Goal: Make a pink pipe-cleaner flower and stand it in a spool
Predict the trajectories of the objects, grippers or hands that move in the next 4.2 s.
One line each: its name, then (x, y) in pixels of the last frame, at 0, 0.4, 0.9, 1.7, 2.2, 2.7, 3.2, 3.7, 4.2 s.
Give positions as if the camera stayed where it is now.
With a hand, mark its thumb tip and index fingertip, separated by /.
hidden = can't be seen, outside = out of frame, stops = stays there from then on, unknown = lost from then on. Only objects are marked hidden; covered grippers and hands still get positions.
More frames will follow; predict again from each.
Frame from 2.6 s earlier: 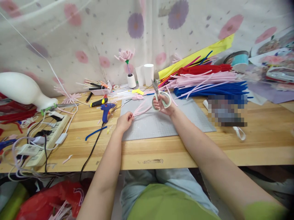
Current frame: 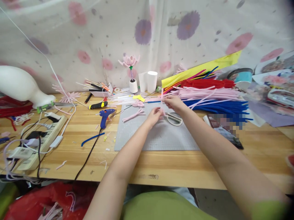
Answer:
bunch of long pink pipe cleaners: hidden hidden (181, 94) (153, 102) (158, 114) (163, 133) (149, 134) (152, 129) (153, 126)
single pink pipe cleaner: (162, 103) (143, 99) (143, 102) (140, 103) hidden hidden hidden hidden hidden
left hand: (163, 110)/(161, 109) (146, 106)/(148, 109) (146, 109)/(147, 111) (145, 107)/(147, 106) (146, 119)/(149, 121) unknown
right hand: (161, 101)/(163, 102) (188, 95)/(185, 93) (183, 93)/(181, 91) (144, 63)/(142, 70) (162, 71)/(160, 75) (152, 93)/(152, 103) (141, 114)/(144, 116) (144, 117)/(144, 113) (145, 123)/(146, 119)

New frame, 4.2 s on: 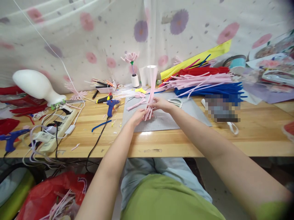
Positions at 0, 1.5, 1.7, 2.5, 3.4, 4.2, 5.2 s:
bunch of long pink pipe cleaners: (152, 94) (171, 94) (174, 95) stops
small bunch of pink pipe cleaners: hidden (142, 101) (141, 97) (149, 102) (132, 96) (136, 95) (140, 112)
left hand: (150, 110)/(152, 111) (131, 109)/(133, 110) (131, 107)/(134, 109) (141, 112)/(142, 109) (126, 103)/(127, 103) (132, 102)/(133, 101) (133, 119)/(135, 120)
right hand: (147, 107)/(148, 104) (174, 97)/(173, 92) (159, 99)/(156, 91) (158, 100)/(158, 98) (160, 108)/(160, 106) (144, 104)/(143, 103) (142, 107)/(143, 109)

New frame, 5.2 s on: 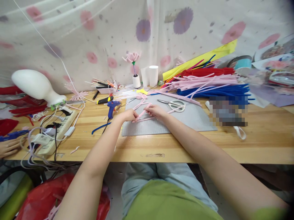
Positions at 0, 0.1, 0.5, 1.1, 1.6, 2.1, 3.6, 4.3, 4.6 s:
small bunch of pink pipe cleaners: (142, 114) (141, 114) (141, 103) (148, 113) (147, 99) (149, 108) (150, 111) (149, 112) (144, 114)
left hand: (134, 121)/(136, 122) (133, 122)/(136, 123) (133, 114)/(135, 113) (142, 112)/(144, 110) (142, 107)/(144, 109) (150, 106)/(151, 105) (149, 121)/(151, 120) (150, 122)/(152, 120) (146, 123)/(145, 120)
right hand: (144, 109)/(145, 111) (145, 109)/(146, 110) (146, 107)/(147, 107) (155, 111)/(154, 111) (153, 96)/(153, 99) unknown

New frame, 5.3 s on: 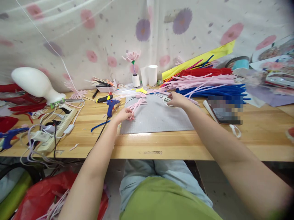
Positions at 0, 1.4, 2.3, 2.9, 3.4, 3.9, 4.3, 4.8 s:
white-handled scissors: (167, 100) (150, 103) (150, 104) (152, 101) (159, 101) (170, 105) (173, 106) (173, 106)
bunch of long pink pipe cleaners: (184, 97) (184, 97) (184, 97) (184, 97) (184, 97) (184, 97) (184, 97) (175, 95)
small bunch of pink pipe cleaners: (136, 108) (140, 107) (142, 109) (142, 103) (139, 102) (141, 103) (136, 103) (136, 103)
left hand: (135, 116)/(133, 114) (138, 116)/(137, 115) (138, 118)/(139, 118) (137, 114)/(138, 115) (132, 109)/(133, 107) (133, 107)/(136, 104) (141, 111)/(143, 105) (138, 108)/(138, 110)
right hand: (166, 104)/(168, 99) (155, 95)/(143, 105) (155, 95)/(144, 107) (154, 95)/(148, 104) (159, 95)/(156, 105) (174, 106)/(173, 105) (187, 100)/(187, 94) (186, 100)/(188, 93)

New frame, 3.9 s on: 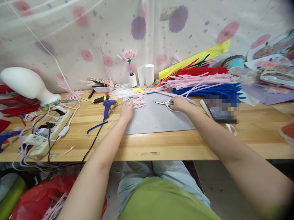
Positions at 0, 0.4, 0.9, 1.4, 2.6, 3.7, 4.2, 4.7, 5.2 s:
bunch of long pink pipe cleaners: (173, 95) (173, 95) (173, 95) (173, 96) (173, 90) (152, 94) (151, 95) (148, 101) (144, 97)
small bunch of pink pipe cleaners: (137, 104) (130, 105) stops
left hand: (130, 107)/(133, 104) (139, 111)/(140, 105) (135, 108)/(135, 110) (134, 110)/(136, 112) (131, 111)/(132, 107) (141, 111)/(144, 113) (134, 109)/(137, 108) (129, 109)/(133, 110) (136, 108)/(139, 110)
right hand: (171, 106)/(170, 105) (184, 99)/(184, 94) (183, 100)/(185, 92) (178, 96)/(191, 86) (170, 90)/(167, 93) (154, 93)/(154, 98) (153, 98)/(154, 102) (173, 89)/(177, 82) (148, 94)/(148, 98)

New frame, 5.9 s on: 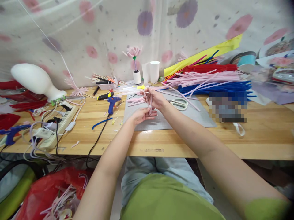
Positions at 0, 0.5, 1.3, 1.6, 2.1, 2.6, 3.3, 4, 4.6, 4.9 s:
white-handled scissors: (177, 103) (177, 103) (177, 103) (177, 103) (177, 103) (177, 103) (173, 103) (168, 94) (151, 102) (151, 99)
bunch of long pink pipe cleaners: (150, 103) (149, 104) (150, 104) (145, 103) (148, 104) (148, 107) (136, 107) (135, 104) (140, 104) (141, 105)
left hand: (151, 108)/(154, 109) (151, 106)/(155, 108) (153, 109)/(153, 112) (143, 111)/(145, 112) (144, 112)/(146, 114) (145, 114)/(147, 115) (135, 114)/(135, 116) (134, 110)/(135, 112) (137, 111)/(139, 114) (138, 112)/(139, 116)
right hand: (147, 86)/(147, 91) (146, 86)/(146, 92) (147, 87)/(147, 92) (153, 95)/(151, 97) (154, 93)/(147, 96) (156, 90)/(151, 97) (172, 102)/(172, 99) (164, 94)/(165, 98) (153, 93)/(145, 108) (154, 91)/(143, 104)

